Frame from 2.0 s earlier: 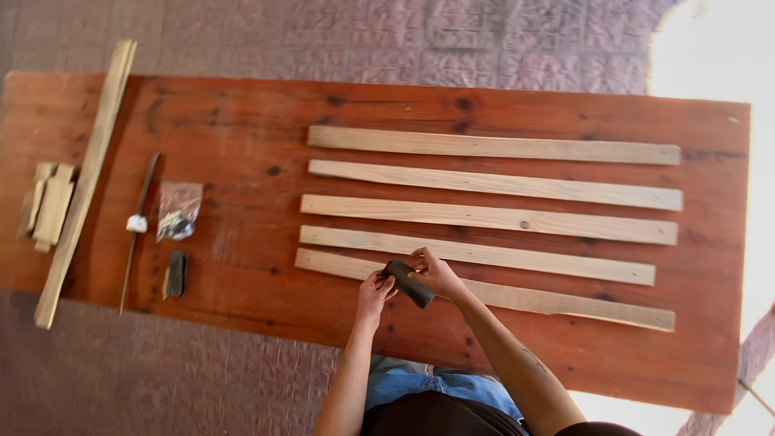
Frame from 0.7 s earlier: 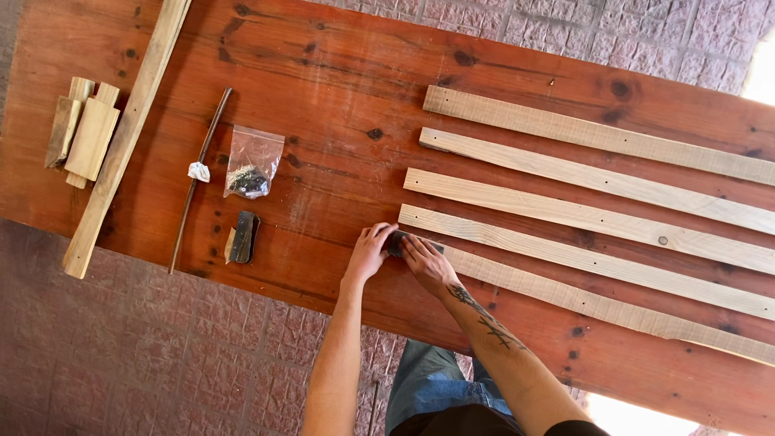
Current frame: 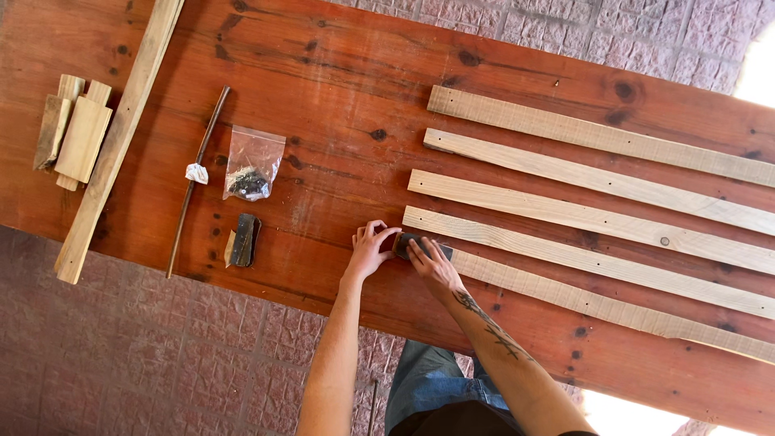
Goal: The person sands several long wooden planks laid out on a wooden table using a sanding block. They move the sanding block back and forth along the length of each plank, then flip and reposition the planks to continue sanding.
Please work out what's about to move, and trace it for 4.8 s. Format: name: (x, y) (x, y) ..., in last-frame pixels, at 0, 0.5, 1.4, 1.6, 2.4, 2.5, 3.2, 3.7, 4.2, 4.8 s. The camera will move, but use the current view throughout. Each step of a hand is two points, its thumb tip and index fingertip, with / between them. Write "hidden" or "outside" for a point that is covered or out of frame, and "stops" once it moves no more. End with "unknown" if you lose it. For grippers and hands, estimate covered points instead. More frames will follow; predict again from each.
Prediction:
dark gray sanding block: (424, 249) (423, 246) (426, 255) (426, 248) (427, 257) (422, 255) (432, 256) (428, 251) (443, 256) (450, 262)
right hand: (421, 265)/(409, 248) (416, 260)/(407, 246) (416, 264)/(409, 253) (414, 259)/(408, 246) (419, 269)/(411, 255) (416, 267)/(407, 253) (424, 266)/(417, 252) (424, 267)/(413, 254) (438, 272)/(427, 260) (447, 275)/(437, 264)

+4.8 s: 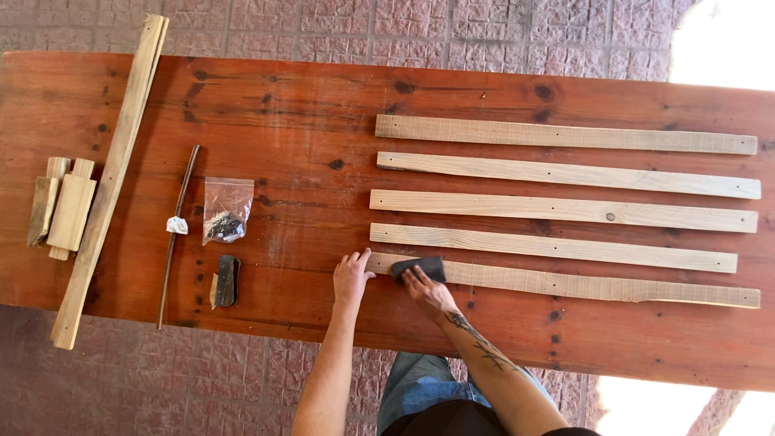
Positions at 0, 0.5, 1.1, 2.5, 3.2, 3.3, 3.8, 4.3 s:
dark gray sanding block: (418, 270) (423, 271) (418, 275) (420, 265) (421, 265) (428, 268) (429, 266) (434, 268)
left hand: (374, 277)/(370, 253) (374, 278)/(371, 254) (383, 286)/(385, 264) stops

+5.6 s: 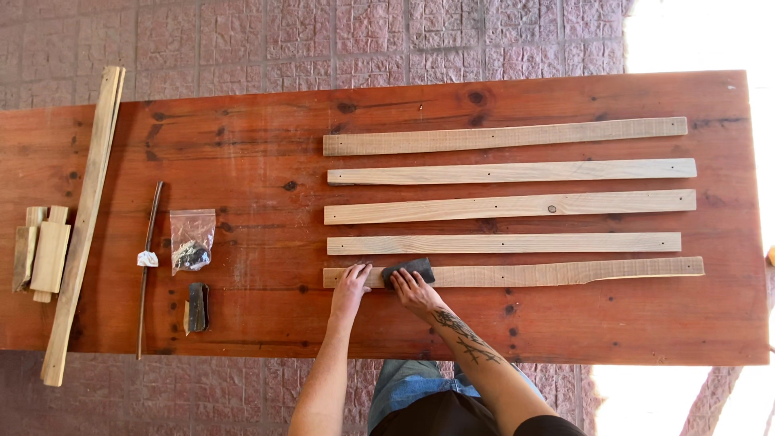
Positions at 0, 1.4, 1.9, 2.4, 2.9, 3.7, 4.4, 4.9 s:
dark gray sanding block: (408, 274) (417, 269) (426, 279) (423, 281) (431, 277) (439, 280) (448, 279) (456, 283)
right hand: (403, 291)/(389, 276) (409, 285)/(398, 272) (420, 295)/(407, 282) (419, 298)/(407, 283) (426, 297)/(412, 280) (433, 299)/(422, 283) (441, 294)/(428, 282) (448, 297)/(438, 282)

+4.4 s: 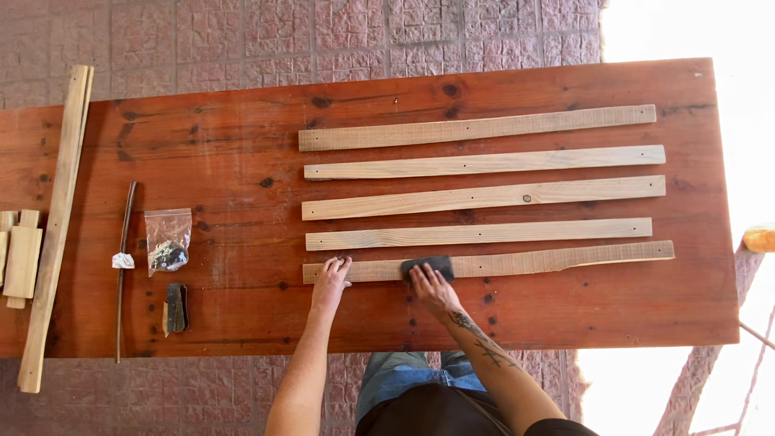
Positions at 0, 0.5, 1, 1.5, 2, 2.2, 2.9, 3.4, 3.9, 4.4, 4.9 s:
dark gray sanding block: (427, 270) (436, 274) (429, 275) (434, 267) (444, 273) (436, 269) (442, 274) (460, 269) (458, 278) (443, 275) (441, 265)
left hand: (350, 287)/(350, 261) (351, 286)/(351, 259) (350, 285)/(350, 259) (358, 282)/(349, 261) (358, 280)/(348, 260) (356, 280)/(347, 260) (358, 279)/(349, 259) (358, 279)/(349, 259) (358, 280)/(351, 259) (409, 279)/(409, 263) (408, 279)/(409, 266)
right hand: (421, 286)/(408, 273) (428, 288)/(418, 273) (426, 289)/(414, 275) (428, 286)/(417, 272) (438, 289)/(428, 272) (430, 283)/(420, 269) (438, 288)/(428, 273) (452, 281)/(442, 266) (453, 293)/(443, 275) (452, 288)/(436, 277) (440, 283)/(436, 265)

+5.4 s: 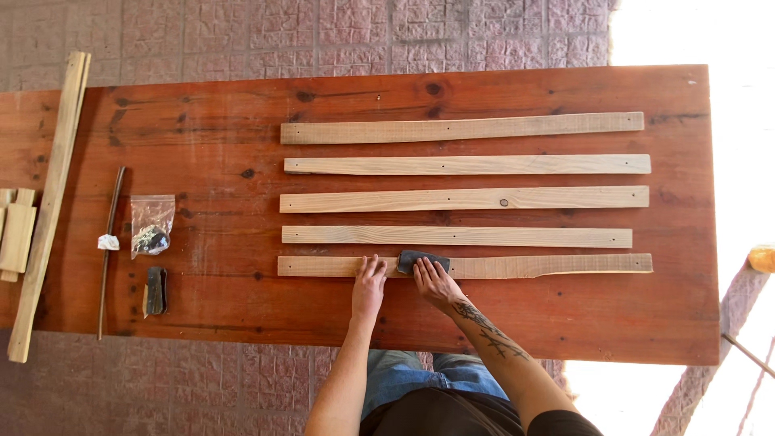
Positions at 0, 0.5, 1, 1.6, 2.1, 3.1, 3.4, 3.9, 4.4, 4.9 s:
dark gray sanding block: (424, 263) (429, 269) (434, 275) (443, 267) (448, 274) (449, 269) (452, 271) (455, 267) (470, 273) (472, 279)
left hand: (385, 277)/(386, 262) (384, 280)/(386, 264) (386, 278)/(387, 262) (384, 280)/(386, 264) (394, 280)/(399, 258) stops
right hand: (421, 277)/(414, 265) (429, 286)/(418, 273) (437, 288)/(427, 276) (442, 285)/(433, 270) (448, 289)/(438, 273) (452, 284)/(440, 269) (456, 286)/(443, 273) (456, 285)/(446, 270) (467, 290)/(459, 273) (475, 296)/(463, 277)

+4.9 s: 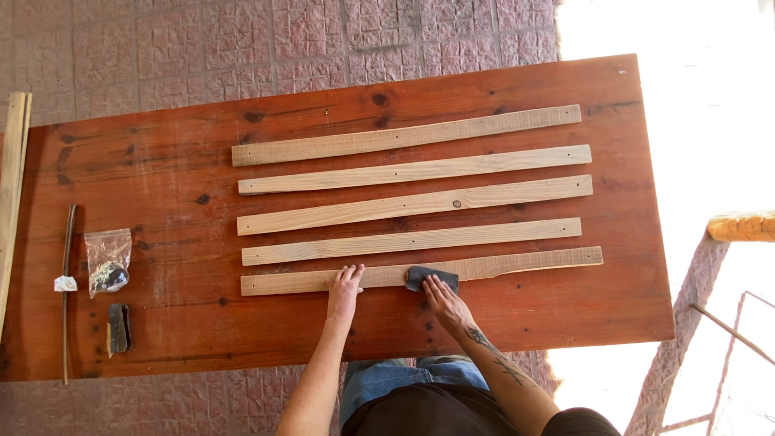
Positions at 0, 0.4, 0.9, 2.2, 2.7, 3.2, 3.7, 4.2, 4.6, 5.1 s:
dark gray sanding block: (432, 281) (428, 279) (432, 274) (476, 271) (473, 269) (485, 271) (479, 276) (485, 265) (489, 264) (497, 266)
right hand: (437, 297)/(424, 280) (435, 296)/(422, 281) (437, 292)/(422, 277) (475, 290)/(466, 270) (475, 286)/(464, 269) (481, 288)/(473, 268) (479, 289)/(473, 270) (480, 286)/(478, 263) (483, 283)/(478, 263) (493, 285)/(489, 265)

